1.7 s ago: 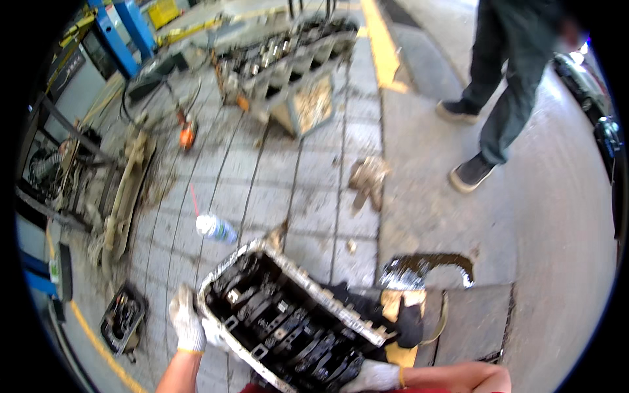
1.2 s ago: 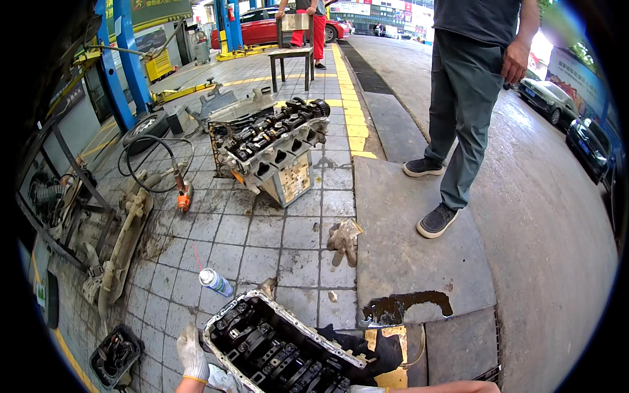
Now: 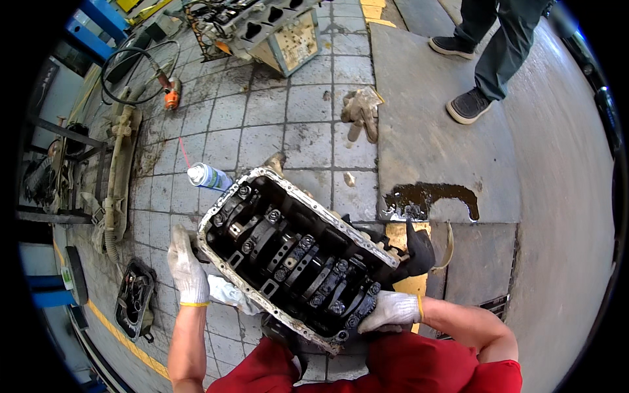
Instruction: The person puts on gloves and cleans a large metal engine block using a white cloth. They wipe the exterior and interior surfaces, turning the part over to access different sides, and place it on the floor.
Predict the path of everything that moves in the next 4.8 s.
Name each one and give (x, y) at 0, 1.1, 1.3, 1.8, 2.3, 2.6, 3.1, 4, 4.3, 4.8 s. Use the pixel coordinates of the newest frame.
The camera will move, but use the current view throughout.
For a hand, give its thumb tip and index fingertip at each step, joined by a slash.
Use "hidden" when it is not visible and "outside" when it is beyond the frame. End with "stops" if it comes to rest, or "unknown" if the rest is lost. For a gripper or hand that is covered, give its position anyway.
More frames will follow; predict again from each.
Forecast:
metal engine block: (295, 260) (293, 260) (297, 260) (297, 258) (300, 250) (300, 255) (306, 254) (308, 244) (312, 239) (323, 242)
left hand: (177, 227)/(198, 243) (188, 216)/(199, 228) (188, 215)/(201, 224) (193, 225)/(203, 228) (193, 215)/(205, 221) (199, 208)/(206, 220) (220, 173)/(217, 180) (264, 135)/(257, 148) (246, 171)/(245, 144) (244, 218)/(244, 206)
right hand: (361, 330)/(370, 330) (365, 325)/(365, 309) (365, 326)/(378, 289) (370, 326)/(390, 309) (374, 321)/(378, 307) (367, 316)/(371, 288) (384, 288)/(392, 277) (391, 277)/(393, 265) (401, 273)/(403, 257) (401, 300)/(414, 302)

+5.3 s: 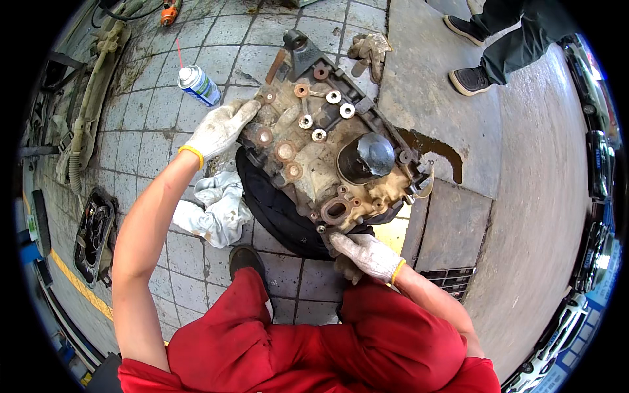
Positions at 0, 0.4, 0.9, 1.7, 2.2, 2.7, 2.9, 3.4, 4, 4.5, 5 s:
metal engine block: (329, 142) (329, 142) (327, 154) (326, 152) (306, 149) (301, 150) (300, 148) (302, 148) (323, 145) (328, 142) (324, 137)
left hand: (256, 105)/(247, 105) (252, 107)/(248, 106) (243, 106)/(234, 104) (242, 100)/(234, 103) (240, 100)/(233, 102) (242, 108)/(230, 110) (240, 109)/(225, 114) (240, 108)/(224, 114) (229, 107)/(227, 99) (225, 98)/(239, 108) (229, 95)/(239, 100)
right hand: (334, 235)/(335, 258) (325, 235)/(334, 262) (357, 225)/(364, 238) (368, 215)/(372, 223) (373, 230)/(372, 235) (468, 218)/(461, 217) (455, 215)/(446, 214) (412, 203)/(420, 193) (398, 201)/(408, 180) (447, 176)/(460, 141) (348, 179)/(339, 124)

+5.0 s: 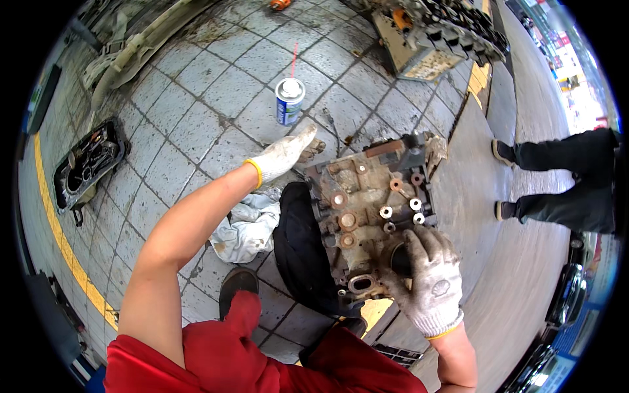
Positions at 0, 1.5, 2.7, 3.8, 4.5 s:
metal engine block: (371, 216) (363, 213) (415, 207) (432, 179) (431, 182)
left hand: (313, 133)/(310, 136) (316, 207)/(326, 214) (463, 176)/(431, 201) (382, 247)/(370, 238) (339, 291)/(343, 270)
right hand: (393, 274)/(413, 235) (396, 252)/(407, 233) (490, 196)/(483, 186) (451, 248)/(455, 233) (438, 246)/(441, 234)

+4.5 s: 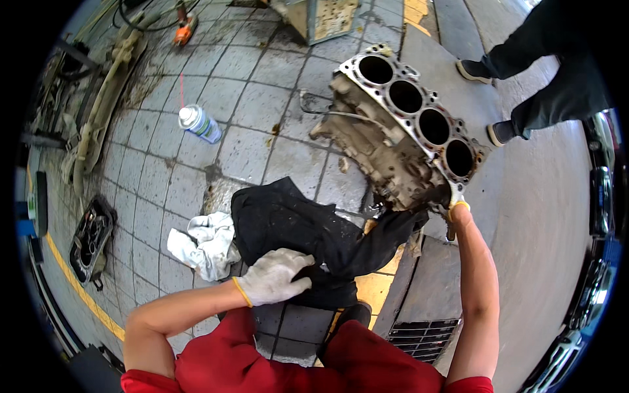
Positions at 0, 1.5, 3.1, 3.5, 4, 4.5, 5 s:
metal engine block: (401, 133) (362, 122) (348, 122) (352, 119) (327, 186) (302, 233) (303, 239)
black cloth with strap: (305, 236) (285, 236) (232, 283) stops
left hand: (308, 284)/(310, 260) (302, 243)/(312, 232) (290, 173)/(284, 168) (301, 191)/(291, 179) (272, 255)/(275, 240) (256, 352)/(244, 342) (252, 335)/(243, 327)
right hand: (432, 199)/(432, 185) (336, 211)/(341, 209) (396, 165)/(391, 167) (381, 174)/(383, 175) (349, 252)/(353, 251) (337, 289)/(337, 286) (341, 292)/(341, 289)

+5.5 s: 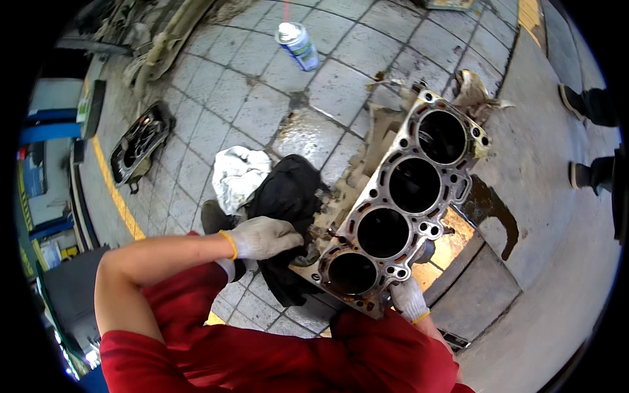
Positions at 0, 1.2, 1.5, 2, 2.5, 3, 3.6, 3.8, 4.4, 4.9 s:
metal engine block: (391, 201) (389, 203) (394, 202) (397, 207) (393, 218) (392, 218) (385, 218) (393, 217) stops
left hand: (299, 237)/(292, 236) (259, 199)/(260, 187) (282, 201)/(284, 175) (290, 194)/(296, 175) (284, 192)/(291, 177) (291, 187)/(296, 176) (323, 166)/(330, 162) (322, 168)/(330, 161) (295, 273)/(303, 282) (315, 276)/(324, 300)
right hand: (386, 274)/(389, 271) (425, 89)/(440, 82) (407, 98)/(410, 96) (409, 108)/(433, 100) (414, 120)/(421, 119) (428, 130)/(439, 132) (412, 143)/(430, 132) (402, 118)/(425, 89) (528, 183)/(518, 219) (453, 133)/(457, 166)

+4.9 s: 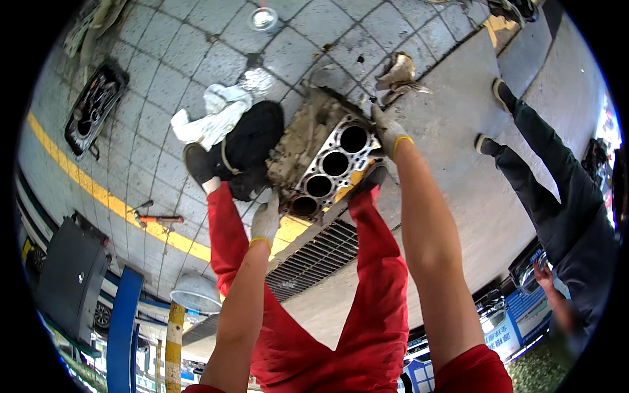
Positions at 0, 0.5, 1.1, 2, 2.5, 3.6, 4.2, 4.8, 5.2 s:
metal engine block: (319, 157) (325, 155) (327, 164) (247, 179) (243, 160) (240, 167) stops
left hand: (271, 193)/(275, 208) (277, 194)/(276, 211) (281, 208)/(281, 224) (235, 236)/(249, 250) (231, 211)/(244, 225) (178, 237)/(169, 249) (172, 222)/(159, 223) (159, 247)/(148, 235) (151, 187)/(152, 180)
right hand: (372, 105)/(371, 121) (358, 105)/(358, 113) (387, 142)/(386, 144) (288, 126)/(312, 127) (303, 83)/(301, 107) (200, 234)/(198, 227) (207, 252)/(214, 244) (218, 269)/(222, 259) (298, 224)/(301, 212)

